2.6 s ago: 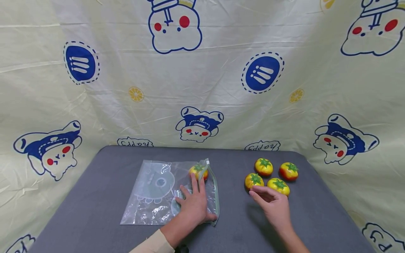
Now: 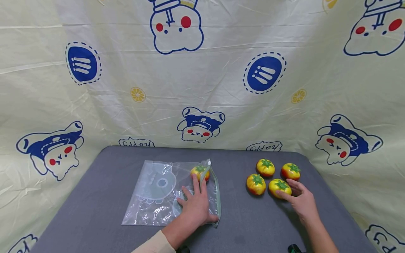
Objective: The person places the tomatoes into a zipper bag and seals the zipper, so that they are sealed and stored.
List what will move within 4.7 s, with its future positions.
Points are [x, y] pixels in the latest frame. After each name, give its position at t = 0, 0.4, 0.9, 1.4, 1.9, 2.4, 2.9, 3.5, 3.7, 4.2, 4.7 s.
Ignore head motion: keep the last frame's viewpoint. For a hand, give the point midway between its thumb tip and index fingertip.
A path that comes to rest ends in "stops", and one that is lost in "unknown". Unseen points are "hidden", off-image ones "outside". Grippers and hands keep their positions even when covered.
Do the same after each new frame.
yellow-red tomato: [280, 188] [280, 188] [280, 188] [280, 189] [281, 189] [281, 189] [282, 189] [280, 190] [279, 191] [272, 193] [265, 194]
right hand: [286, 183] [286, 184] [287, 185] [287, 186] [287, 187] [287, 185] [288, 186] [287, 188] [285, 189] [280, 190] [273, 190]

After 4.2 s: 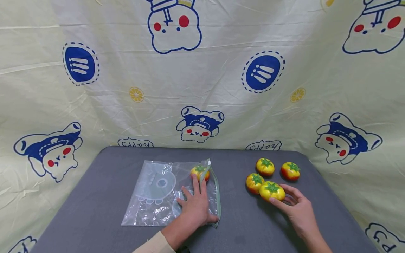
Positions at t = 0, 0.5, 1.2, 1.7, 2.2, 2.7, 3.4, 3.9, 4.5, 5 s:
yellow-red tomato: [272, 192] [264, 194] [252, 195] [244, 195] [238, 194] [230, 192] [221, 190] [217, 187] stops
right hand: [280, 189] [272, 189] [260, 191] [253, 192] [246, 191] [239, 189] [231, 187] [227, 185] stops

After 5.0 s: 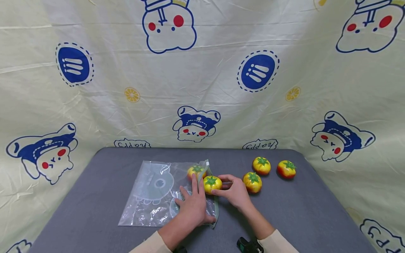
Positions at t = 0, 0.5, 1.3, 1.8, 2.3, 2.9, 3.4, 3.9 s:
yellow-red tomato: [212, 185] [211, 184] [208, 182] [206, 180] [204, 179] [200, 179] stops
yellow-red tomato: [196, 174] [195, 173] [192, 172] [189, 172] [187, 172] [184, 171] stops
right hand: [221, 183] [220, 182] [218, 180] [218, 178] [217, 178] stops

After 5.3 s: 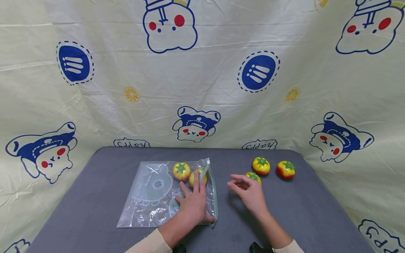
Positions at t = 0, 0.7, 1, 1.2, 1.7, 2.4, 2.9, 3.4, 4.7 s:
right hand: [236, 179] [254, 176] [263, 175] [269, 173] [280, 169] [286, 166] [290, 166] [295, 166] [294, 168]

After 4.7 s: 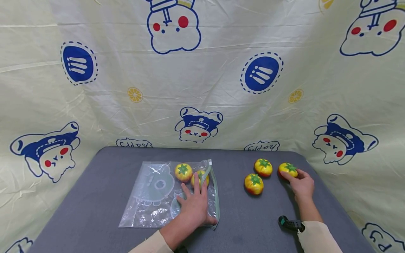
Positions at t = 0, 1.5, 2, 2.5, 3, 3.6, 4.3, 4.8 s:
yellow-red tomato: [288, 171] [286, 174] [284, 176] [282, 177] [277, 180] [272, 180] [254, 185] [242, 187]
right hand: [297, 169] [294, 172] [291, 174] [288, 175] [284, 177] [280, 179] [263, 184] [251, 187]

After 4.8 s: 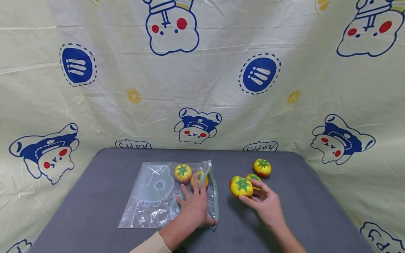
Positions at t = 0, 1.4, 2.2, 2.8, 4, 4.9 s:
yellow-red tomato: [199, 181] [199, 181] [199, 181] [194, 180] [187, 180] [182, 181]
yellow-red tomato: [241, 187] [219, 191] [216, 189] [213, 188] [207, 183] [202, 181]
yellow-red tomato: [183, 173] [183, 173] [183, 173] [178, 172] [172, 172] [169, 171]
right hand: [250, 187] [230, 189] [227, 187] [223, 186] [219, 182] [216, 180]

